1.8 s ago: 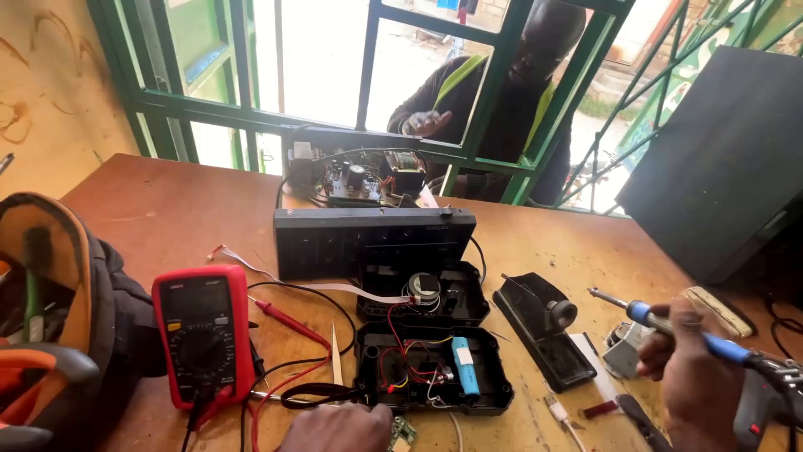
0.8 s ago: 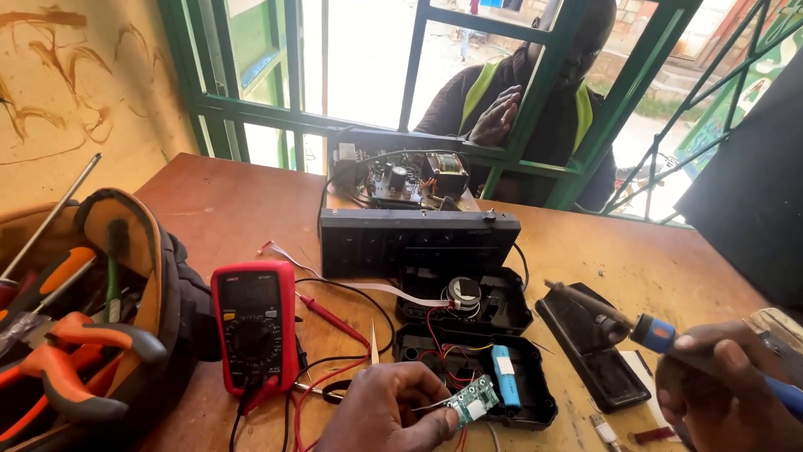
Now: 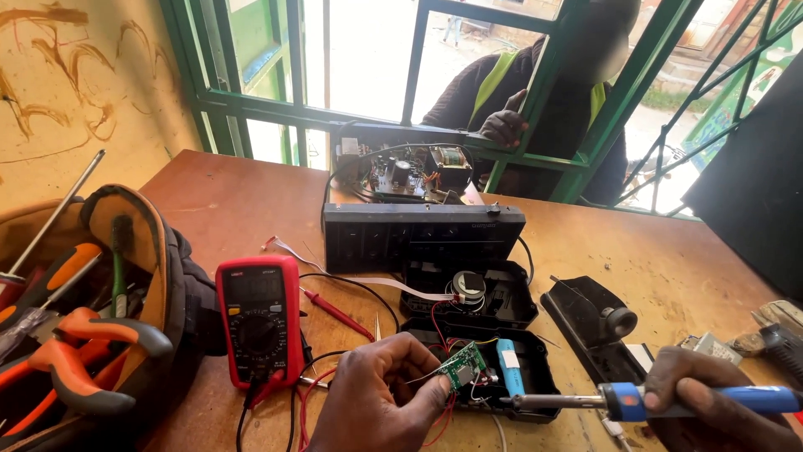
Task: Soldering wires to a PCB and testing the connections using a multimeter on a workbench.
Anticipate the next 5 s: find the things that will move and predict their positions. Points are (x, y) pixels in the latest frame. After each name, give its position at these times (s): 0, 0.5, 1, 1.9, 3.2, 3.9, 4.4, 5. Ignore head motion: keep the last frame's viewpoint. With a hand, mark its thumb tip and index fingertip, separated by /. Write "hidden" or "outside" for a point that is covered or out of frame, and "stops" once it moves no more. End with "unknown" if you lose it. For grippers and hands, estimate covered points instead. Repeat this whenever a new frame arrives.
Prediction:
blue-handled soldering iron: (636, 402) (655, 390) (672, 381) (655, 364) (651, 368) (697, 338) (682, 337) (659, 352)
small green circuit board: (463, 368) (506, 437) (488, 440) (455, 445) (432, 445) (443, 439) (449, 436) (437, 440)
left hand: (447, 377)/(438, 389) (452, 442)/(465, 431) outside (474, 405)/(458, 416) (477, 427)/(485, 433) (441, 390)/(432, 405) (442, 384)/(438, 405) (428, 365)/(433, 385)
right hand: (684, 391)/(656, 415) (708, 370)/(679, 392) (731, 364)/(689, 386) (710, 387)/(664, 352) (694, 363)/(647, 346) (734, 311)/(696, 329) (716, 309)/(673, 325) (690, 316)/(649, 331)

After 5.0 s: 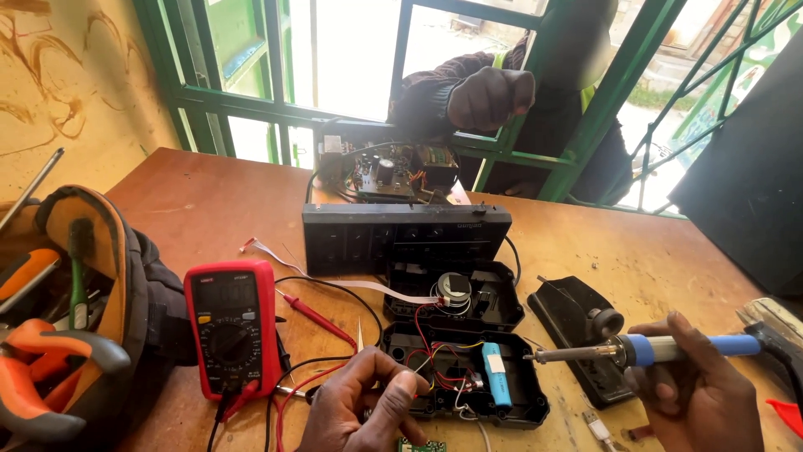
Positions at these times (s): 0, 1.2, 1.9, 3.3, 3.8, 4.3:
blue-handled soldering iron: (646, 350) (645, 346) (637, 353) (624, 396) (617, 408) (617, 417)
small green circuit board: (423, 447) outside outside outside stops
left hand: (413, 369)/(419, 390) (435, 394)/(421, 416) (444, 407)/(432, 428) outside outside outside
right hand: (676, 314)/(636, 329) (674, 314)/(630, 328) (664, 318)/(624, 335) (657, 350)/(616, 375) (643, 360)/(612, 392) (637, 368)/(612, 400)

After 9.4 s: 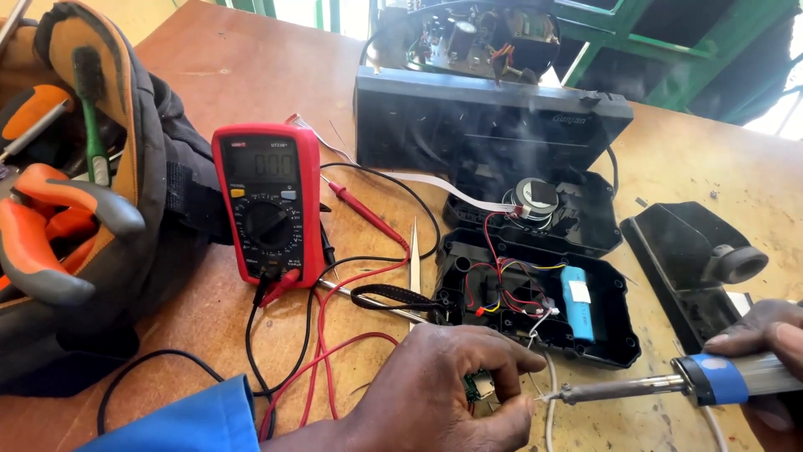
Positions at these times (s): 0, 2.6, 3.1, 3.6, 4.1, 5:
blue-handled soldering iron: (719, 379) (788, 287) (625, 303) (626, 304) (631, 306) (603, 330)
small green circuit board: (479, 387) (479, 371) (484, 384) (484, 382) (476, 362) hidden
left hand: (522, 404)/(510, 410) (541, 375)/(528, 381) (541, 396)/(529, 400) (540, 398)/(529, 399) (551, 451)/(538, 432) (554, 404)/(550, 397)
right hand: (769, 327)/(714, 351) outside (576, 376)/(594, 311) (572, 377)/(591, 312) (574, 367)/(596, 316) (573, 402)/(563, 349)

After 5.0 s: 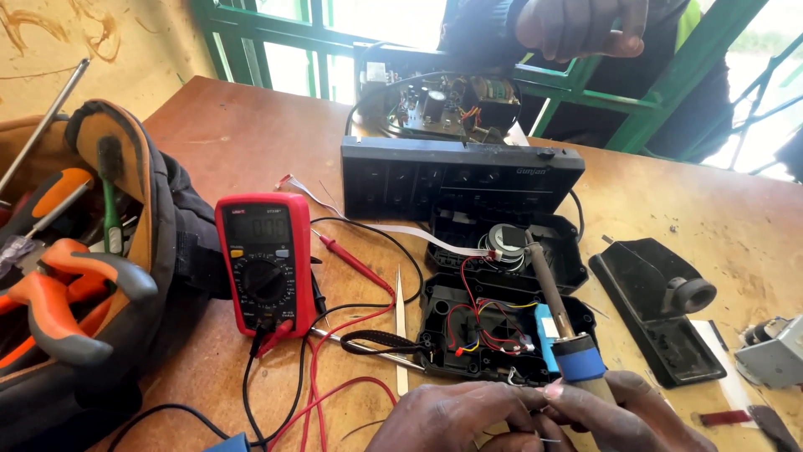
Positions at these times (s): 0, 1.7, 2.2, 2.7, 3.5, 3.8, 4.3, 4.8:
blue-handled soldering iron: (581, 364) (740, 355) (712, 414) (694, 410) (687, 412) stops
left hand: (537, 439)/(535, 432) (524, 437)/(526, 415) (507, 440)/(527, 421) (508, 447)/(504, 448) (512, 448)/(504, 451) (506, 444)/outside (501, 446)/outside (500, 448)/outside
right hand: (561, 437)/(545, 384) (773, 367)/(748, 331) (754, 370)/(714, 393) (725, 356)/(698, 387) (718, 362)/(689, 393) stops

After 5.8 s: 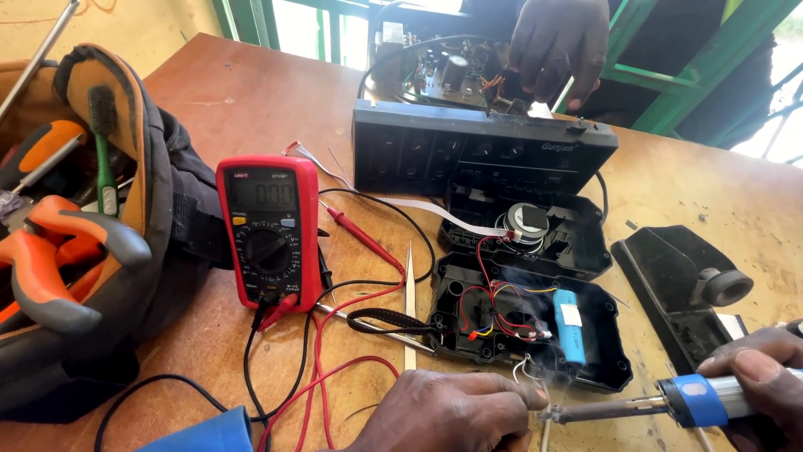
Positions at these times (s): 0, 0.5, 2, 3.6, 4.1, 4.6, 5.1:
blue-handled soldering iron: (700, 401) (700, 402) (714, 404) hidden hidden hidden outside
small green circuit board: hidden hidden hidden (515, 392) (493, 390) (502, 399) (491, 396)
left hand: (512, 430)/(503, 438) (512, 429)/(499, 440) (513, 440)/(502, 449) (518, 360)/(512, 357) (493, 364)/(501, 361) (463, 408)/(467, 391) (471, 411)/(437, 387)
right hand: (741, 353)/(706, 382) (738, 355)/(707, 383) (757, 354)/(722, 376) unknown

